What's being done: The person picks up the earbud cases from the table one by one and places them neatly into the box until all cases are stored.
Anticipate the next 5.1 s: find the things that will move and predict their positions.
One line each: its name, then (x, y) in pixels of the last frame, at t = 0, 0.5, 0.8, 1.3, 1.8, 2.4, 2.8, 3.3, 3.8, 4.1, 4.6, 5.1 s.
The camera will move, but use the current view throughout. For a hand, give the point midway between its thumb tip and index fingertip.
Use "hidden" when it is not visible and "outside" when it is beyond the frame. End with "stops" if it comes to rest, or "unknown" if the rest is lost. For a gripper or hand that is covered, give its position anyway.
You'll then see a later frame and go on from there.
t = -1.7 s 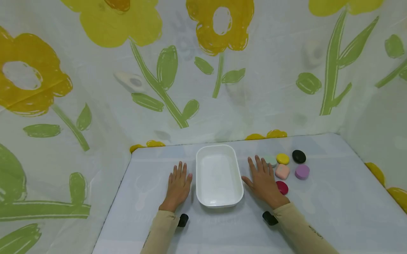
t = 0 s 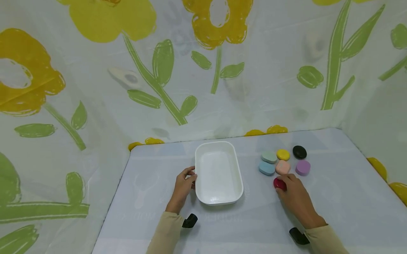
red round earbud case: (280, 184) (279, 183) (273, 178) (254, 166) (229, 158) (215, 153) (212, 154) (212, 160) stops
right hand: (278, 186) (276, 184) (271, 180) (251, 168) (227, 159) (212, 154) (210, 156) (214, 155) (231, 150) (245, 154) (263, 163) (264, 169)

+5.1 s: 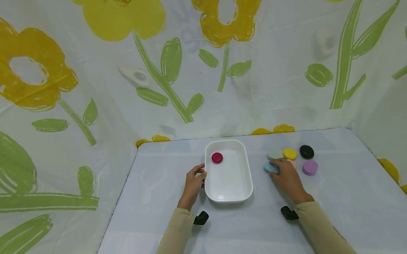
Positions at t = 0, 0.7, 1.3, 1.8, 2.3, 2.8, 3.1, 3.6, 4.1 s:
light blue earbud case: (272, 167) (267, 166) (248, 159) (233, 158) (223, 161) (220, 167) (219, 171) stops
right hand: (270, 168) (265, 166) (248, 159) (231, 158) (221, 163) (219, 164) (226, 161) (255, 159) (283, 165)

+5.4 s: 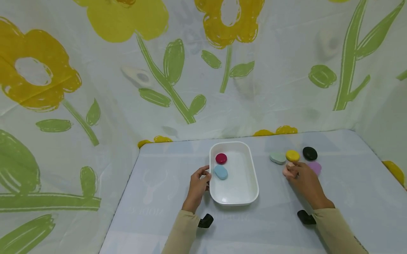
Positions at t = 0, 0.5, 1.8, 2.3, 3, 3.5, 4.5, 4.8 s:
pink earbud case: (289, 169) (288, 173) (243, 167) (231, 175) (224, 188) stops
right hand: (288, 173) (286, 175) (239, 168) (227, 176) (223, 183) (241, 172) (281, 169) (283, 165)

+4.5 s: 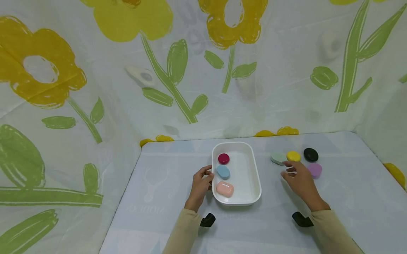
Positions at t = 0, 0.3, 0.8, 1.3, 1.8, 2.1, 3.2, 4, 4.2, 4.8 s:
mint green earbud case: (279, 158) (279, 158) (278, 159) (277, 159) (278, 159) (278, 159) (277, 160) (276, 160) (276, 160) (260, 152)
right hand: (282, 169) (284, 166) (280, 163) (279, 161) (278, 161) (278, 161) (277, 161) (278, 160) (277, 161) (261, 154)

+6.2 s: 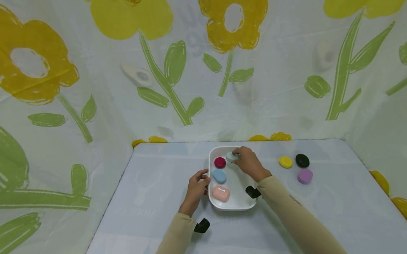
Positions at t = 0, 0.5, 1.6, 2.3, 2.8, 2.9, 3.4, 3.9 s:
purple earbud case: (305, 176) (305, 176) (305, 176) (305, 176) (295, 177) (291, 176) (269, 168) (249, 165)
right hand: (233, 159) (234, 158) (298, 173) (303, 177) (293, 178) (289, 177) (266, 169) (246, 165)

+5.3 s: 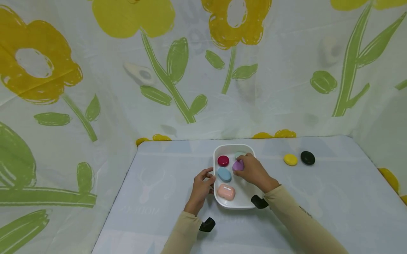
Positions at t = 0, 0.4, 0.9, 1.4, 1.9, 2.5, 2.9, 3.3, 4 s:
yellow round earbud case: (291, 159) (291, 159) (291, 159) (291, 159) (290, 159) (289, 160) (288, 162) (288, 163) (288, 168)
right hand: (235, 168) (237, 166) (264, 161) (288, 162) (289, 161) (288, 161) (287, 163) (287, 165) (285, 170)

